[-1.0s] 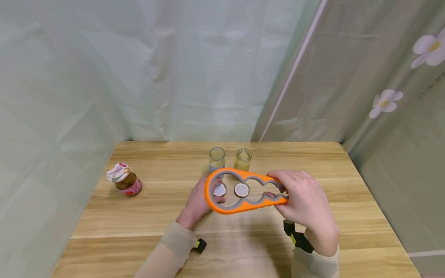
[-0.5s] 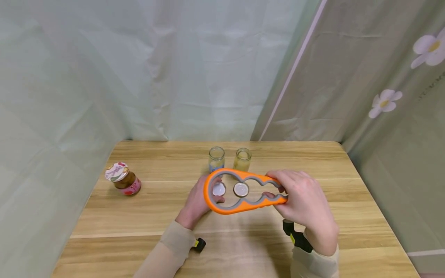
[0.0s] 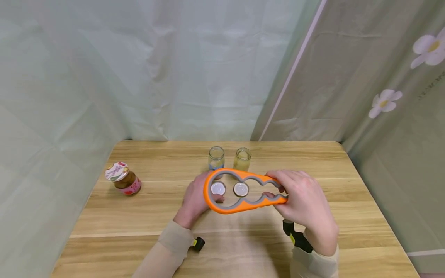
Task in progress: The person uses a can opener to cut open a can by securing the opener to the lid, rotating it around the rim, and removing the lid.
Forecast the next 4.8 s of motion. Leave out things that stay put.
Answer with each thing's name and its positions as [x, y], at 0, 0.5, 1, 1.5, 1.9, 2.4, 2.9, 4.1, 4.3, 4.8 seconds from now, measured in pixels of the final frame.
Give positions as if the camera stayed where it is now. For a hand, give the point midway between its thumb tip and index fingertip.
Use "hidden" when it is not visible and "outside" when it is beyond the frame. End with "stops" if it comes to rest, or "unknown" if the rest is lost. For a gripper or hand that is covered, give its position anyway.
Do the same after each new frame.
left hand: [215, 189] [210, 187] [203, 179] [167, 163] [101, 157] [80, 166] [96, 177] [126, 176] stops

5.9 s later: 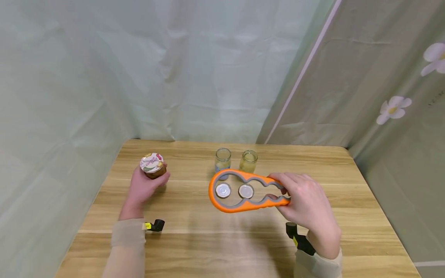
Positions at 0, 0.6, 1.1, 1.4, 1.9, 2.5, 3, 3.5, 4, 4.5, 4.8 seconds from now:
orange and gray jar opener: [247, 192] [252, 183] [252, 180] [253, 179] [250, 184] [238, 192] [234, 197] [231, 198] [229, 193] [229, 193] [227, 189]
pink-labeled jar of brown food: [156, 173] [178, 173] [200, 185] [211, 192] [222, 201] [227, 201] [229, 202] [230, 202] [230, 202] hidden hidden
white lid with colorful print: [152, 162] [173, 162] [198, 175] [211, 182] [225, 192] [229, 195] [232, 197] [232, 195] [232, 194] [233, 193] [231, 190]
left hand: [157, 167] [182, 171] [204, 183] [217, 189] [229, 200] [234, 200] [239, 202] unknown
right hand: [261, 189] [266, 183] [266, 180] [267, 179] [262, 181] [251, 187] [247, 191] stops

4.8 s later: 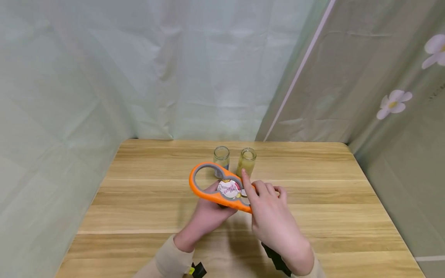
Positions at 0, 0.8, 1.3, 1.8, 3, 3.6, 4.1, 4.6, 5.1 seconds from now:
orange and gray jar opener: [225, 188] [225, 190] [225, 194] [227, 197] [229, 202] [231, 197] [234, 193] [236, 190] [237, 189]
pink-labeled jar of brown food: hidden hidden hidden hidden [231, 205] [226, 202] [223, 198] [216, 191] [209, 184]
white lid with colorful print: [229, 189] [228, 190] [230, 195] [231, 197] [235, 201] [237, 196] [240, 193] [242, 190] [242, 189]
left hand: [232, 196] [232, 198] [235, 203] [239, 204] [242, 212] [236, 204] [234, 200] [222, 190] [213, 184]
right hand: [243, 191] [239, 193] [239, 195] [244, 196] [248, 197] [249, 193] [251, 192] [254, 190] [254, 189]

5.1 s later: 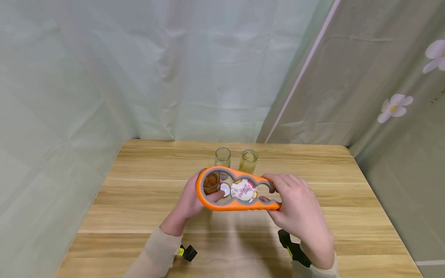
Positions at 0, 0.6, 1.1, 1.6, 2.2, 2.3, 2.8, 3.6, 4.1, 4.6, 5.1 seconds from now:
pink-labeled jar of brown food: [210, 185] [200, 175] [191, 169] [190, 163] [194, 160] stops
left hand: [215, 185] [203, 176] [192, 167] [190, 162] [192, 159] [192, 159] [192, 159] [185, 157] [151, 145] [210, 169] [227, 183]

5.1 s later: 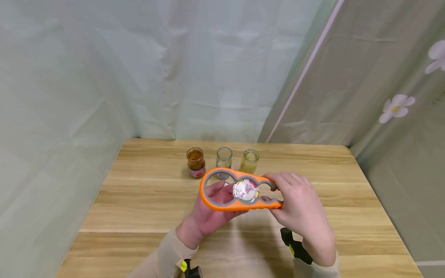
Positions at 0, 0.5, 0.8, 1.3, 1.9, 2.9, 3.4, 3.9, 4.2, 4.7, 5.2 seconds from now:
orange and gray jar opener: [240, 191] [236, 195] [234, 198] [233, 198] [232, 199] [238, 198] [244, 193] [244, 194] [244, 194] [244, 195] [256, 179]
white lid with colorful print: [245, 191] [241, 195] [239, 198] [238, 198] [237, 198] [228, 196] [198, 184] [197, 186] stops
left hand: [229, 183] [233, 188] [233, 190] [232, 189] [231, 190] [231, 199] [198, 183] [195, 188] [195, 189] [195, 190] [191, 187]
right hand: [257, 190] [255, 193] [252, 194] [249, 195] [246, 193] [252, 190] [258, 188] [260, 188] [260, 188] [260, 188] [272, 180]

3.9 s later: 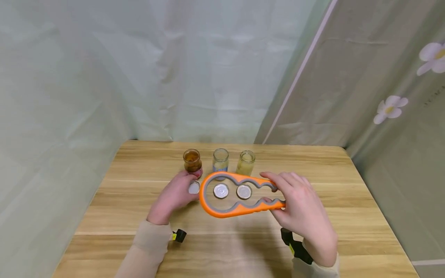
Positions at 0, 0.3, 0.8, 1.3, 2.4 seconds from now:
orange and gray jar opener: [240, 195] [240, 195] [239, 195] [252, 180] hidden
right hand: [256, 188] [255, 188] [255, 189] [268, 180] unknown

